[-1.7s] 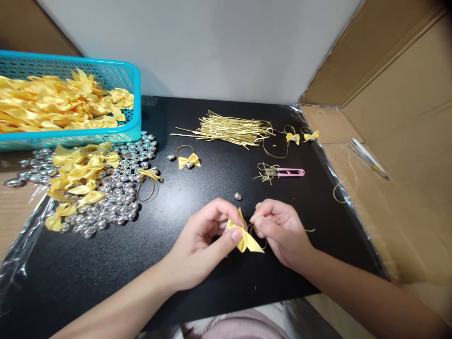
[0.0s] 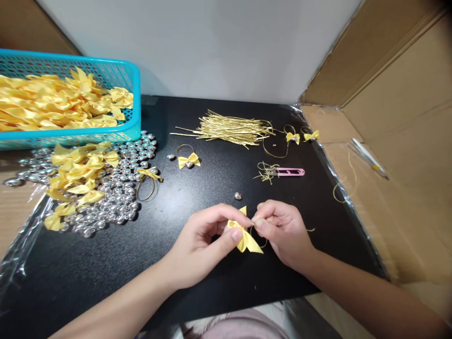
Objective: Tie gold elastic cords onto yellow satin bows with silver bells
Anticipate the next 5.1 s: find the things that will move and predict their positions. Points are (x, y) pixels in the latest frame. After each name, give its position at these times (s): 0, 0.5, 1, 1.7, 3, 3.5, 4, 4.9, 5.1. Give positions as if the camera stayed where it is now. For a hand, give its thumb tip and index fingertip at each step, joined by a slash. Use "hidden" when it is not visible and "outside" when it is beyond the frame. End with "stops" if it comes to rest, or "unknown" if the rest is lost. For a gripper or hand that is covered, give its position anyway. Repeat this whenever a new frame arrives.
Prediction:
yellow satin bow: (244, 235) (246, 236) (246, 236) (238, 217) (248, 230) (237, 222) stops
gold elastic cord: (259, 241) (305, 230) (306, 230) (270, 227) hidden (383, 312) (281, 237) (268, 234) (269, 235)
left hand: (247, 231)/(250, 232) (247, 233)/(249, 234) (251, 232)/(250, 232) (244, 217)/(237, 198) (254, 230)/(247, 216) (240, 211)/(240, 199) (241, 197)/(237, 196) (249, 201)/(246, 200) (249, 202)/(246, 201)
right hand: (253, 222)/(253, 231) (253, 224)/(255, 230) (248, 230)/(249, 235) (240, 222)/(237, 222) unknown

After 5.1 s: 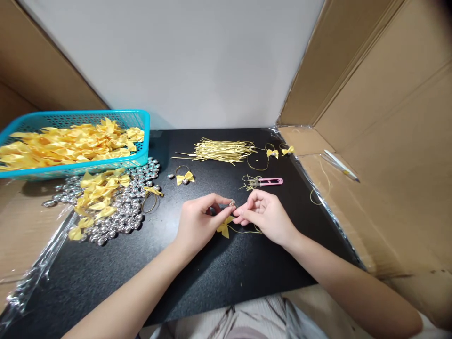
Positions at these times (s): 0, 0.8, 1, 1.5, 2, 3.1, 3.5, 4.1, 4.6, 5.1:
yellow satin bow: (225, 226) (225, 226) (225, 226) (225, 226) (225, 226) (225, 226) (227, 227) (224, 218) (221, 222) (237, 216)
small silver bell: (232, 203) (237, 208) (236, 207) (235, 205) (225, 210) (257, 256) (261, 272) (229, 243) (228, 232) hidden
gold elastic cord: (247, 232) (245, 232) (244, 232) (247, 232) (216, 189) (256, 231) (274, 227) (309, 167) hidden hidden
left hand: (233, 207)/(231, 207) (236, 210)/(236, 210) (236, 211)/(234, 214) (231, 205)/(230, 208) (205, 164)/(197, 161) (263, 190)/(249, 195) (229, 219)/(231, 206) (229, 217)/(218, 215) (231, 218)/(227, 210) (245, 235)/(245, 207)
right hand: (233, 212)/(250, 210) (233, 213)/(251, 213) (231, 218)/(248, 216) (232, 218)/(242, 208) (234, 218)/(239, 211) (249, 212)/(249, 203) (295, 157)/(285, 152) unknown

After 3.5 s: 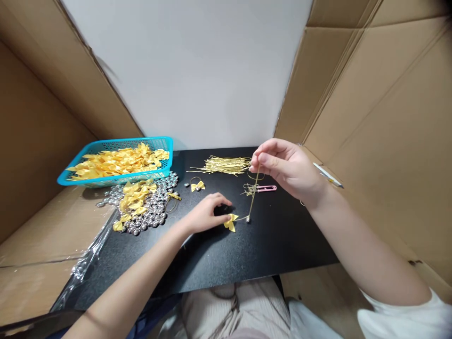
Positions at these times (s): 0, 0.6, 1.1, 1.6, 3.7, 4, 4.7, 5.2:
yellow satin bow: (231, 222) (229, 214) (226, 215) (238, 211) (234, 200) (235, 205) stops
small silver bell: (248, 219) (230, 207) (232, 222) hidden hidden (239, 206) stops
gold elastic cord: (254, 193) (265, 161) (258, 171) (262, 145) (262, 179) (240, 197) (253, 206) (253, 206)
left hand: (232, 215)/(234, 205) (232, 212)/(224, 212) (234, 208)/(231, 207) (244, 222)/(245, 205) (239, 202)/(237, 205) (239, 205)/(240, 205) (241, 207)/(241, 204) (242, 209)/(241, 204)
right hand: (256, 157)/(259, 157) (309, 73)/(295, 88) (307, 25)/(297, 42) outside (283, 152)/(281, 153) (242, 197)/(239, 199) (243, 209)/(250, 207) (243, 208)/(250, 207)

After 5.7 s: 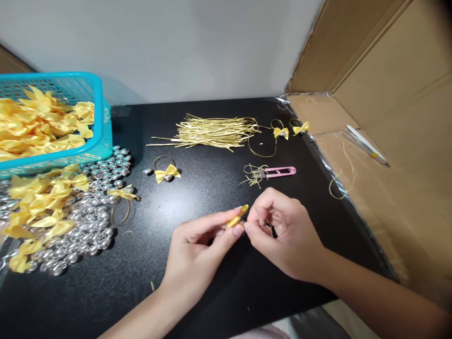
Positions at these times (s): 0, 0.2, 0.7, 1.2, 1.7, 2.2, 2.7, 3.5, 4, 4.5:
yellow satin bow: (237, 217) (238, 217) (236, 223) (234, 225) (236, 228) (235, 227) (241, 228) (239, 224) (231, 215) (229, 217)
gold elastic cord: (267, 226) (268, 226) hidden hidden hidden hidden hidden hidden (230, 230) (239, 236)
left hand: (241, 230)/(244, 213) (240, 229)/(246, 217) (236, 235)/(250, 231) (233, 241)/(254, 238) (230, 248)/(231, 224) (232, 233)/(239, 223) (244, 231)/(247, 225) (236, 224)/(244, 215) (223, 218)/(235, 215) (221, 216)/(228, 216)
right hand: (249, 226)/(263, 230) (247, 227)/(263, 231) (244, 232)/(269, 236) (240, 232)/(271, 232) (243, 234)/(269, 229) (239, 234)/(266, 232) (234, 242)/(261, 229) (237, 225)/(244, 245) (238, 218)/(236, 226) (232, 218)/(229, 208)

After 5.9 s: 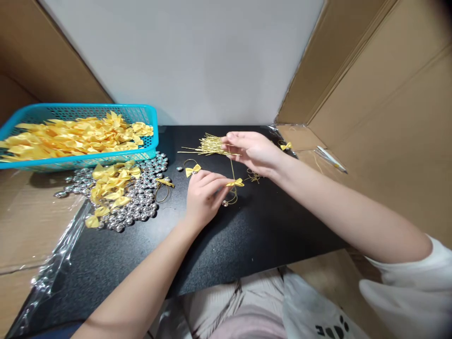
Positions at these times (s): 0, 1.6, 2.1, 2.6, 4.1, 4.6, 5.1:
yellow satin bow: (236, 183) (235, 181) (235, 183) (240, 191) (249, 194) (252, 199) (252, 207)
small silver bell: (225, 202) hidden hidden (240, 195) hidden hidden hidden
gold elastic cord: (232, 169) hidden hidden (247, 112) (268, 133) (269, 140) (270, 146)
left hand: (230, 184)/(234, 184) (232, 181)/(235, 185) (234, 184)/(235, 188) (242, 190)/(238, 196) (254, 196)/(240, 199) (258, 207)/(254, 201) (252, 210)/(253, 214)

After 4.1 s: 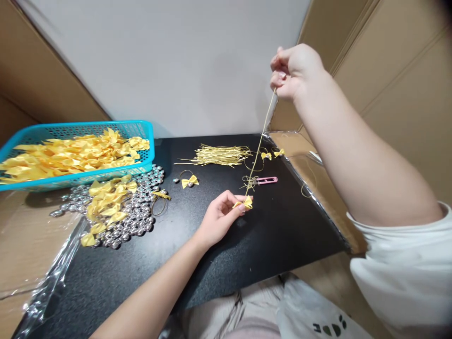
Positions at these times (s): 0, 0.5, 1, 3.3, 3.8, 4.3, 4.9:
yellow satin bow: (244, 202) (248, 207) (248, 216) (241, 208) (233, 206) (227, 205) (230, 230)
gold elastic cord: (261, 141) (262, 148) (264, 154) hidden (265, 156) (272, 176) (225, 181)
left hand: (248, 205)/(236, 208) (254, 215)/(250, 210) (248, 218)/(249, 222) (247, 214)/(243, 208) (238, 213)/(240, 218) (232, 227)/(232, 207) (244, 248)/(234, 231)

